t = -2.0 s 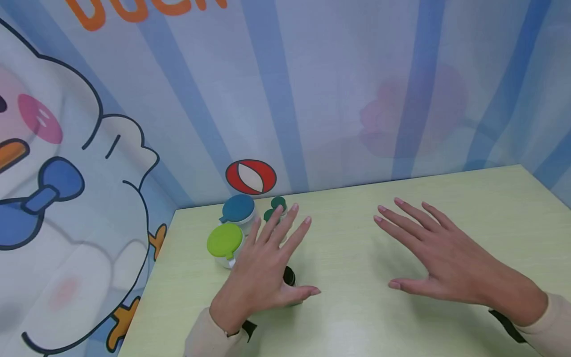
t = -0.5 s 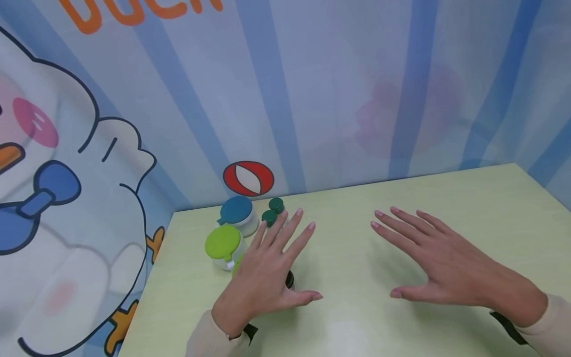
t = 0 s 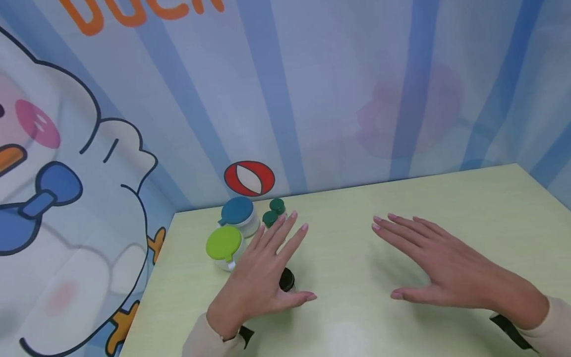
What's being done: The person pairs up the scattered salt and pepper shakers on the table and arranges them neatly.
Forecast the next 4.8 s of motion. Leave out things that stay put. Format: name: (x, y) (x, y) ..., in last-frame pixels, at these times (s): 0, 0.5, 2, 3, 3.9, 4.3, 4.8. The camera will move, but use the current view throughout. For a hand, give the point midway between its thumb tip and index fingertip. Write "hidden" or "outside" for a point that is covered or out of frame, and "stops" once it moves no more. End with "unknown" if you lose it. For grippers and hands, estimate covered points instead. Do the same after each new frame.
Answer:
left hand: (308, 254) (293, 251) (252, 255) (254, 258) (260, 263) stops
right hand: (376, 254) (381, 252) (353, 263) (313, 268) (290, 268) (286, 273) (283, 275)

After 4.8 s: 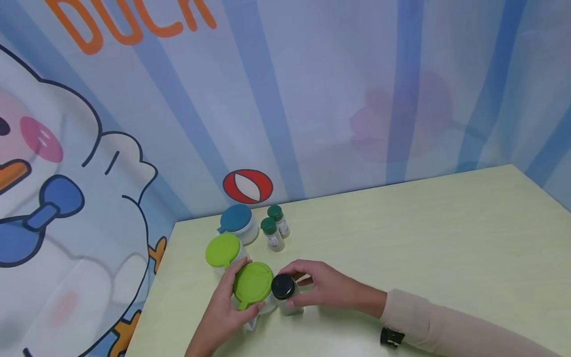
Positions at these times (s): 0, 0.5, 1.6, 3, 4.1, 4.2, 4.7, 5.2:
seasoning jar with lime-green lid: (255, 288) (256, 288) (257, 288) (259, 289) (279, 275) (282, 273) (298, 268) (315, 265)
glass shaker with black lid: (286, 294) (289, 295) (288, 295) (292, 296) (332, 278) (337, 277) (357, 271) (380, 263)
left hand: (259, 270) (259, 271) (261, 274) (262, 274) (279, 261) (282, 260) (297, 255) (313, 253)
right hand: (281, 280) (283, 280) (283, 281) (286, 282) (323, 265) (328, 265) (349, 258) (369, 249)

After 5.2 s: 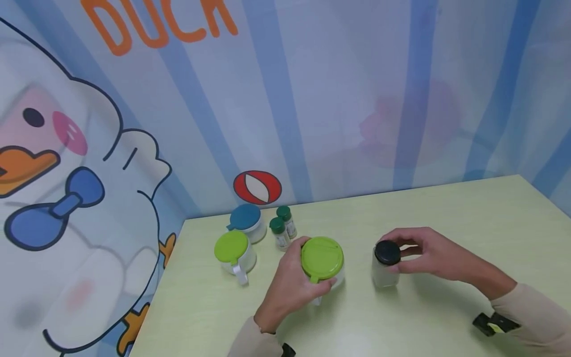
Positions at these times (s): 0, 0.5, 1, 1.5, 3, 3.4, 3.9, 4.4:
seasoning jar with lime-green lid: (323, 264) (341, 262) (363, 260) (383, 259) (416, 255) (426, 253) (431, 252) (431, 252)
glass shaker with black lid: (386, 264) (405, 258) (418, 257) (437, 258) (459, 251) (465, 249) stops
left hand: (320, 253) (337, 251) (356, 250) (374, 250) (404, 249) (413, 247) (419, 244) (418, 244)
right hand: (376, 250) (394, 245) (406, 243) (423, 244) (443, 236) (448, 235) stops

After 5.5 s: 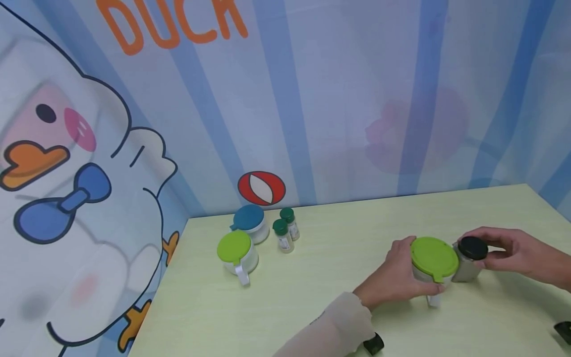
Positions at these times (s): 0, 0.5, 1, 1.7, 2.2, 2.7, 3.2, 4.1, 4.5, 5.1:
glass shaker with black lid: (469, 258) (469, 258) (472, 259) (474, 257) (474, 256) (474, 256) (483, 257) stops
left hand: (420, 255) (421, 255) (423, 256) (424, 256) (425, 256) (424, 253) (411, 251) (364, 246) (344, 244) (314, 241)
right hand: (451, 244) (453, 244) (454, 244) (455, 242) (458, 242) (457, 241) (447, 232) (396, 230) (373, 234) (344, 236)

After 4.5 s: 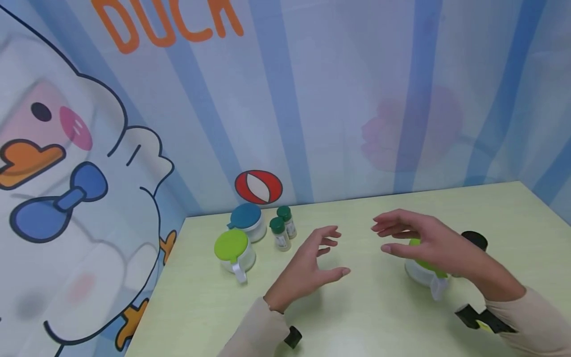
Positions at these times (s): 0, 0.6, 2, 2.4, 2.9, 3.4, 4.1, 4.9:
left hand: (340, 241) (311, 239) (247, 237) (237, 236) (229, 241) (233, 242) (234, 242) (237, 245)
right hand: (369, 231) (340, 234) (299, 225) (294, 223) (285, 222) (279, 220) (278, 222) (275, 228)

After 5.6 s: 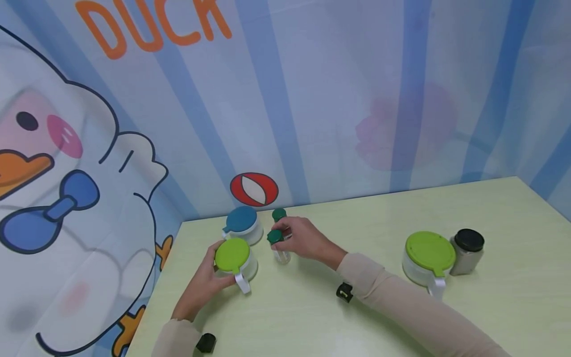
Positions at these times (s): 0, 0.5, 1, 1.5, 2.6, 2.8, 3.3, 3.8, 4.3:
seasoning jar with lime-green lid: (236, 260) (237, 261) (242, 262) (248, 261) (283, 254) (290, 253) (305, 253) (324, 257) (340, 261)
small shaker with dark green cap: (278, 246) (282, 248) (293, 247) (309, 252) (347, 252) (354, 251) (364, 253) (371, 257) (376, 257)
left hand: (237, 250) (239, 251) (244, 252) (249, 251) (283, 245) (290, 244) (303, 245) (320, 249) (333, 252)
right hand: (272, 235) (274, 238) (285, 234) (300, 239) (338, 237) (345, 237) (353, 239) (360, 243) (365, 244)

